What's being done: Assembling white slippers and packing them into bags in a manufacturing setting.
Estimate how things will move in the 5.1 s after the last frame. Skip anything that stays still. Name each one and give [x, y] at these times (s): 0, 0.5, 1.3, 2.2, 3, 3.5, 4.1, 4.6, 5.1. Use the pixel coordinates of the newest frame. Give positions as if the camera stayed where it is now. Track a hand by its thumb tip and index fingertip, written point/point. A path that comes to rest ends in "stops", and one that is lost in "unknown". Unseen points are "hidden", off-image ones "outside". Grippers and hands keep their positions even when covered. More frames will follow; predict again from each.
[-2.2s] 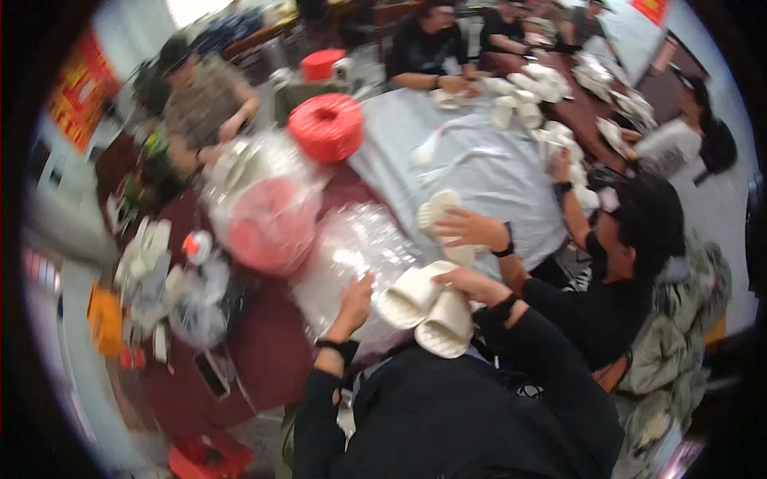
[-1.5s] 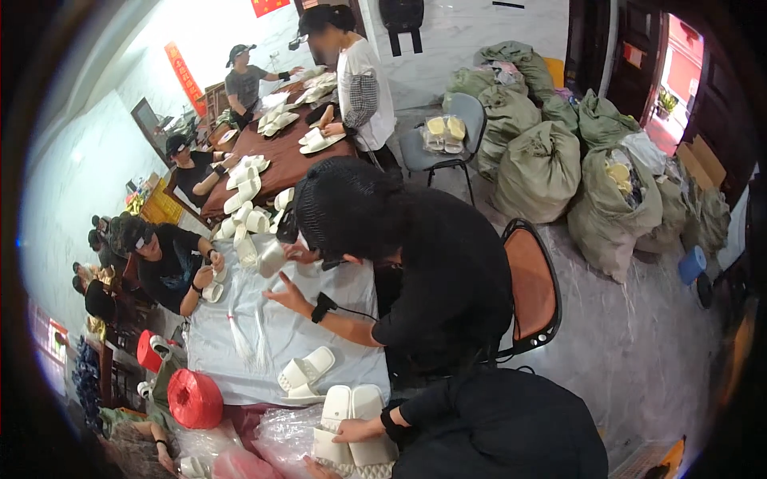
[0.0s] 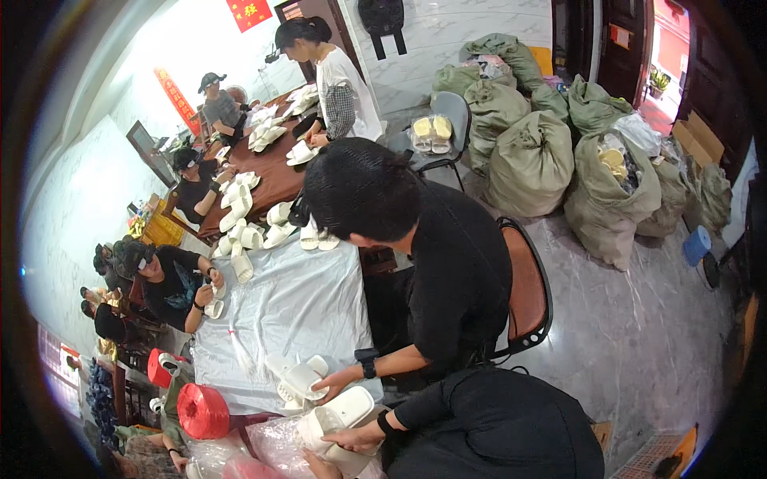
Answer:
pair of white slippers: [339, 429] [293, 451] [246, 459] [266, 458] [222, 458] outside outside hidden outside
clear plastic bag: [282, 445] [273, 459] [235, 465] [265, 458] [229, 465] outside outside hidden outside
left hand: [327, 459]/[306, 449] [306, 471]/[290, 462] [328, 445]/[304, 432] [325, 475]/[325, 469] outside/[268, 477] outside [496, 478]/outside outside outside
right hand: [319, 435]/[328, 449] [317, 417]/[320, 428] [308, 424]/[302, 432] [296, 454]/[282, 455] [300, 427]/[270, 391] outside outside outside outside

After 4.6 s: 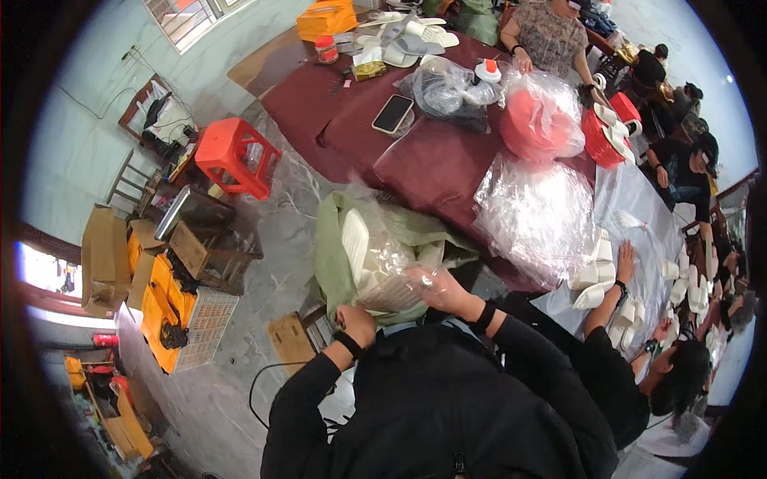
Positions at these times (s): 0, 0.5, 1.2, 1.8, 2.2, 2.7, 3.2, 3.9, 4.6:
pair of white slippers: [378, 263] [402, 271] [367, 278] [367, 278] [367, 278] [367, 278] [367, 278] hidden hidden
clear plastic bag: [387, 257] [398, 277] [369, 278] [369, 278] [369, 278] [369, 278] [369, 278] hidden hidden
green woven sack: [378, 257] [377, 252] [378, 262] [350, 272] [329, 279] [383, 247] [389, 256] [398, 218] [398, 218]
pair of white slippers: [596, 273] [596, 273] [596, 273] [596, 273] [596, 273] [596, 273] [596, 273] [583, 274] [611, 261]
left hand: [362, 323]/[360, 324] [373, 328]/[369, 326] [336, 333]/[334, 334] [282, 346]/[278, 330] [275, 329]/[271, 320] [357, 300]/[349, 298] [410, 295]/[406, 265] [520, 247]/[535, 229] [491, 255]/[510, 244]
right hand: [415, 288]/[405, 276] [407, 301]/[388, 294] [427, 312]/[422, 299] [420, 272]/[413, 269] [423, 276]/[416, 272] [475, 207]/[473, 210] [455, 235]/[455, 234] [582, 290]/[598, 292] [624, 265]/[620, 270]

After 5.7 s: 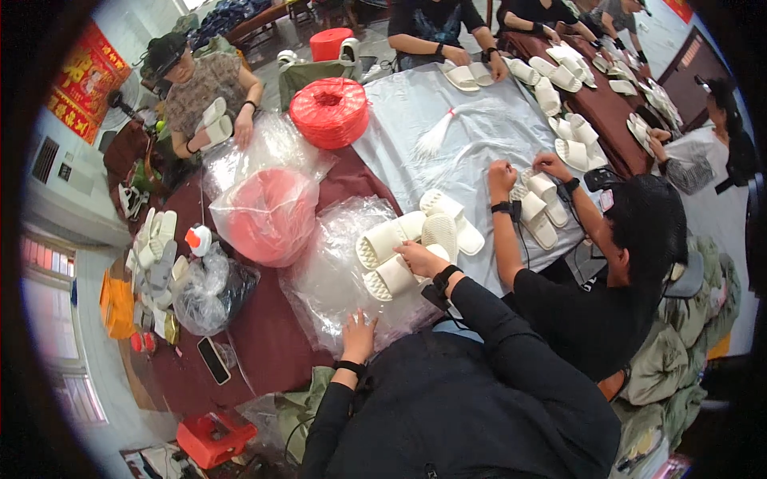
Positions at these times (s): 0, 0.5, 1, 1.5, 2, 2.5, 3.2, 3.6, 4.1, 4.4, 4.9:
pair of white slippers: [401, 254] [413, 229] [435, 279] [444, 277] [441, 267] [404, 244] [362, 256] [366, 273] [360, 270] [358, 268] [299, 367]
clear plastic bag: [354, 275] [355, 278] [349, 268] [348, 268] [349, 269] [356, 257] [356, 258] [362, 267] [356, 273] [356, 270] [301, 367]
left hand: [371, 336]/[377, 317] [373, 325]/[377, 320] [392, 275]/[394, 265] [384, 261]/[376, 246] [401, 276]/[396, 255] [402, 281]/[406, 257] [376, 270]/[380, 256] [323, 259]/[339, 256] [393, 304]/[384, 285] [348, 355]/[329, 345] [331, 465]/[313, 462]
right hand: [393, 250]/[393, 248] [436, 223]/[425, 225] [449, 262]/[443, 270] [441, 271]/[448, 278] [444, 254]/[440, 259] [429, 252]/[415, 254] [386, 260]/[370, 258] [384, 294]/[393, 237] [384, 281]/[372, 268] [390, 254]/[381, 248] [335, 342]/[317, 333]

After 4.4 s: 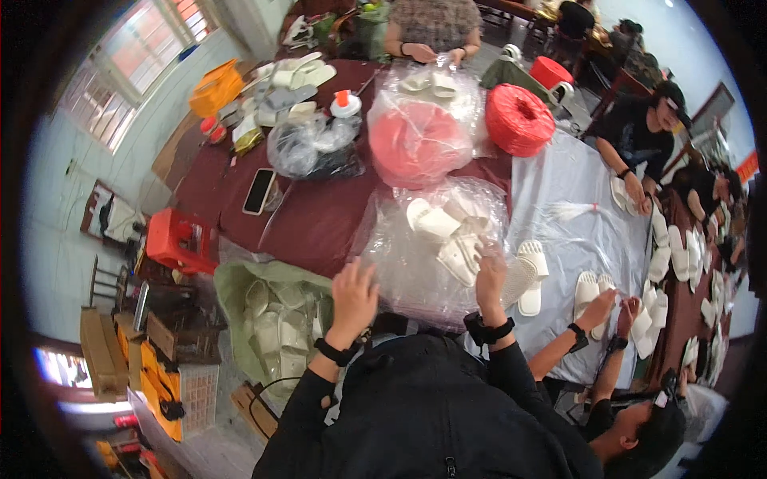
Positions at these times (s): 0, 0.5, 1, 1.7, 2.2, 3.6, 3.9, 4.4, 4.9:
green woven sack: [273, 326] [273, 326] [278, 331] [295, 256] stops
pair of white slippers: [449, 237] [338, 256] [278, 329] [281, 307] [281, 307] hidden hidden hidden hidden
clear plastic bag: [446, 237] [338, 259] [283, 329] [282, 307] [282, 307] hidden hidden hidden hidden
left hand: [378, 288]/[373, 266] [252, 351]/[243, 335] [227, 381]/[222, 379] [337, 266]/[331, 247] [434, 237]/[437, 214] [399, 181]/[399, 178] [395, 173]/[395, 174] [394, 179]/[394, 180] [408, 205]/[403, 185]
right hand: [482, 251]/[479, 241] [394, 265]/[387, 246] [294, 331]/[283, 312] [439, 269]/[452, 253] [425, 276]/[439, 255] [415, 213]/[420, 200] [411, 211]/[416, 199] [412, 208]/[418, 195] [418, 220]/[424, 203]

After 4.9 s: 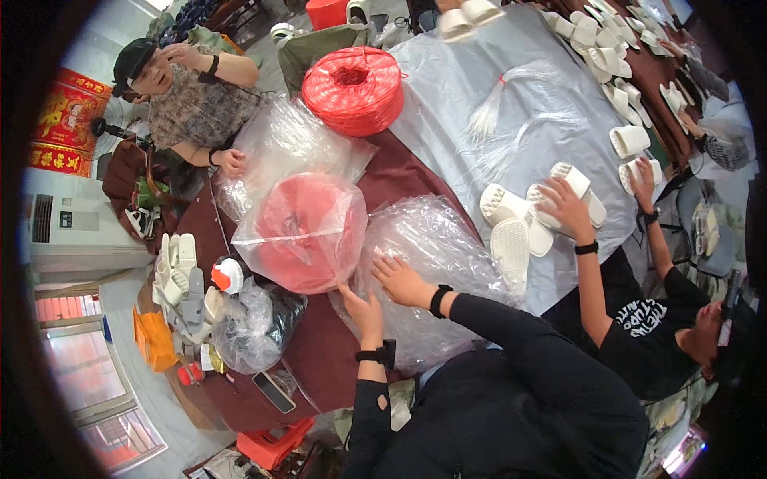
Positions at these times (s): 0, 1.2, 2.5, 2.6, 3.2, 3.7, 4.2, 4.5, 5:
pair of white slippers: [513, 234] [479, 215] [438, 261] [439, 263] [438, 266] [470, 291] [475, 296] [464, 337] [476, 309]
clear plastic bag: [422, 275] [422, 275] [422, 275] [422, 275] [404, 284] [410, 280] [405, 280] [415, 272] [412, 282]
left hand: [365, 289]/[343, 280] [442, 315]/[443, 296] [418, 294]/[409, 282] [418, 293]/[408, 281] [432, 316]/[428, 302] [429, 321]/[430, 305] [419, 313]/[415, 312] [412, 307]/[412, 301] [404, 321]/[403, 308]
right hand: [385, 285]/[373, 268] [515, 253]/[523, 249] [470, 296]/[464, 306] [474, 327]/[470, 333] [435, 294]/[434, 277] [486, 316]/[474, 303] [489, 330]/[472, 310] [489, 349]/[467, 341] [491, 338]/[470, 325]

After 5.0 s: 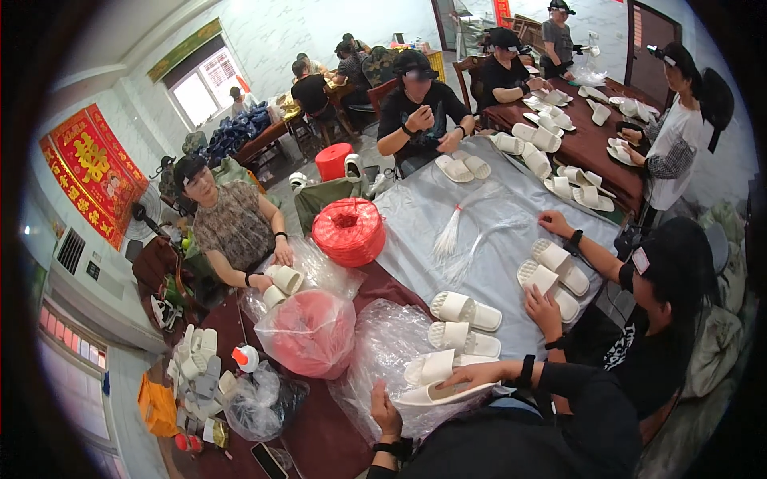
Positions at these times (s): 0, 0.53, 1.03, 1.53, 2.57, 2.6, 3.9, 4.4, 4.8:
pair of white slippers: [443, 378] [439, 378] [438, 368] [436, 370] [437, 367] [438, 367] [431, 369] [421, 370] [419, 363]
left hand: [385, 395]/[384, 384] [394, 390]/[392, 380] [398, 390]/[394, 379] [394, 388]/[391, 377] [392, 387]/[392, 380] [392, 387]/[392, 379] [424, 402]/[421, 393] [426, 401]/[414, 397] [426, 393]/[398, 387]
right hand: [455, 397]/[438, 390] [453, 400]/[436, 388] [439, 400]/[426, 381] [443, 398]/[434, 379] [446, 387]/[442, 377] [446, 387]/[443, 378] [438, 387]/[428, 377] [437, 382]/[422, 370] [434, 380]/[424, 369]

